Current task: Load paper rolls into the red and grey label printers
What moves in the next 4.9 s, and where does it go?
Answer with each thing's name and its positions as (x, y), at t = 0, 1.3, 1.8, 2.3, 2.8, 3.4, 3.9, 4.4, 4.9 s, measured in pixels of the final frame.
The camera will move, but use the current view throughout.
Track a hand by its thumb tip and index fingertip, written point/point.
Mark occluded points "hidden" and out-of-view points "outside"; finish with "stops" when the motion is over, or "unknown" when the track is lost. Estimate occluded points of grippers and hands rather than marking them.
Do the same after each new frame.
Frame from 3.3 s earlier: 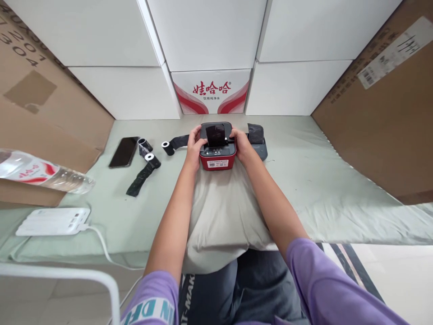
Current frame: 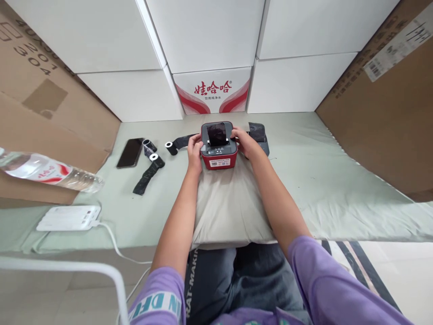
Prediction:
red label printer: (219, 150) (218, 138) stops
grey label printer: (261, 144) (261, 144) (256, 147) (251, 155) (250, 161) (250, 159) (250, 160) (250, 161) (253, 164)
left hand: (201, 140)/(201, 136) (208, 140)/(204, 129) (203, 140)/(194, 129) (218, 151)/(218, 147) (232, 166)/(238, 157) (235, 164)/(239, 161) (234, 163)/(239, 158) stops
right hand: (229, 136)/(226, 130) (223, 142)/(225, 125) (253, 138)/(260, 129) (245, 157)/(269, 126) (240, 160)/(267, 132) (240, 161)/(264, 131) (240, 160)/(267, 131) (247, 155)/(269, 130) (266, 143)/(271, 133)

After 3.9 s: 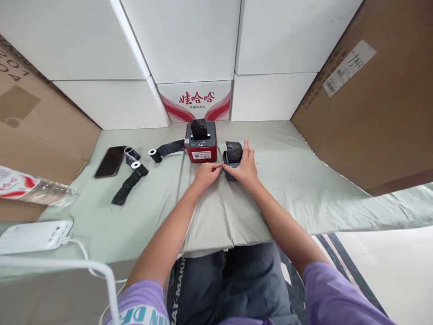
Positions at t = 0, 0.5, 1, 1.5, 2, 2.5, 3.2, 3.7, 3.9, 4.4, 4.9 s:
paper roll with black strip: (234, 152) (234, 152) (234, 152) (240, 154) (239, 153) (241, 158) (237, 157) (237, 157) (237, 157) (238, 162) (236, 164)
left hand: (218, 168)/(223, 163) (217, 167)/(223, 162) (216, 167)/(223, 163) (219, 168)/(226, 161) (220, 168)/(225, 156) (218, 162)/(222, 146) (229, 160)/(229, 156) stops
right hand: (223, 165)/(246, 138) (230, 160)/(249, 137) (245, 148)/(250, 139) (249, 144)/(247, 140) (251, 145)/(248, 139) (255, 144)/(241, 154) (264, 143)/(247, 151) (257, 144)/(246, 152) (256, 145)/(245, 152) (249, 147)/(243, 152) (240, 152)/(239, 151)

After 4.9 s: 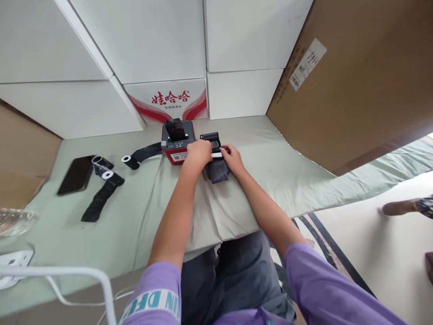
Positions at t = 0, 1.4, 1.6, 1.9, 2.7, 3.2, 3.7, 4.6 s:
paper roll with black strip: (217, 162) (139, 165) (145, 168) (138, 176) stops
paper roll with black strip: (138, 157) (138, 157) (138, 157) (138, 157) (92, 119) (95, 105) (122, 115) (169, 125)
left hand: (209, 159)/(210, 153) (141, 160)/(144, 152) (148, 164)/(152, 156) unknown

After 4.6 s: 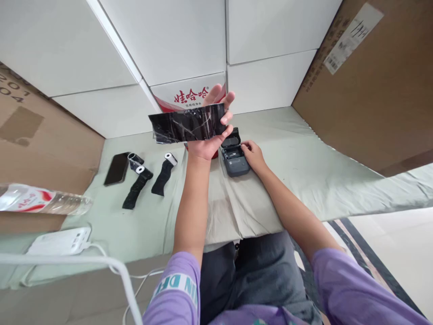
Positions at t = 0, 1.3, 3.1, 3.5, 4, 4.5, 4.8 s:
red label printer: (215, 154) (215, 154) (215, 154) (215, 154) (215, 154) (215, 154) (202, 141)
grey label printer: (234, 156) (230, 162) (240, 167) (238, 160) (234, 151) (236, 143) (236, 143)
paper roll with black strip: (193, 124) (240, 159) hidden hidden (238, 141) stops
left hand: (203, 96)/(220, 86) (244, 148)/(248, 141) (245, 153)/(244, 151) (235, 151)/(240, 148) (184, 153)/(185, 146) (187, 155)/(189, 141) (184, 154)/(184, 136)
right hand: (242, 145)/(240, 146) (241, 145)/(240, 145) (238, 148)/(237, 143) (246, 147)/(242, 144) (227, 163)/(243, 142) (226, 145)/(237, 124) (209, 156)/(218, 139)

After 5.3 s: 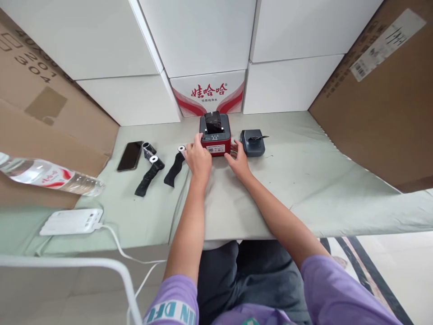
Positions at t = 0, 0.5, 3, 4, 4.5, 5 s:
red label printer: (216, 137) (215, 137) (215, 135) (212, 173) stops
paper roll with black strip: (214, 123) (214, 123) (214, 123) (214, 123) (214, 123) (214, 161)
left hand: (200, 150)/(200, 133) (200, 149)/(196, 128) (205, 137)/(202, 138) (194, 178)/(194, 177) (195, 178)/(195, 173) (193, 178)/(197, 175)
right hand: (222, 152)/(231, 139) (223, 152)/(231, 139) (220, 153)/(229, 132) (220, 194)/(232, 167) (235, 173)/(227, 168) (220, 165)/(215, 166)

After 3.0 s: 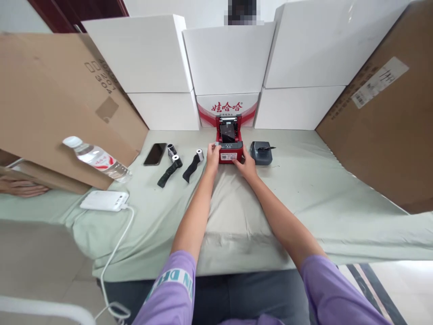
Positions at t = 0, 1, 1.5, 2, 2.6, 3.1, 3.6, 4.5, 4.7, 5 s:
red label printer: (229, 144) (226, 173) (225, 174) (227, 174) (230, 178) (226, 163) (225, 166) (223, 177) (226, 173) (227, 174)
paper roll with black strip: (229, 132) (229, 132) (229, 132) (227, 165) (210, 157) (180, 161) (188, 165) (185, 162) stops
paper roll with black strip: (171, 169) (171, 169) (171, 169) (171, 169) (171, 169) (171, 169) (171, 169) (149, 118) (183, 117) (209, 140)
left hand: (221, 144)/(219, 145) (210, 176)/(209, 175) (210, 176)/(210, 172) (208, 176)/(211, 175) (208, 177)/(210, 177) (208, 178)/(210, 178) (208, 180)/(209, 180) (209, 180)/(212, 178) stops
right hand: (232, 159)/(242, 142) (230, 193)/(243, 170) (245, 174)/(238, 170) (232, 169)/(228, 169) (207, 138)/(207, 136) (186, 151)/(184, 149) (188, 156)/(185, 152) (164, 127)/(174, 130) (190, 132)/(199, 127) (212, 150)/(225, 149)

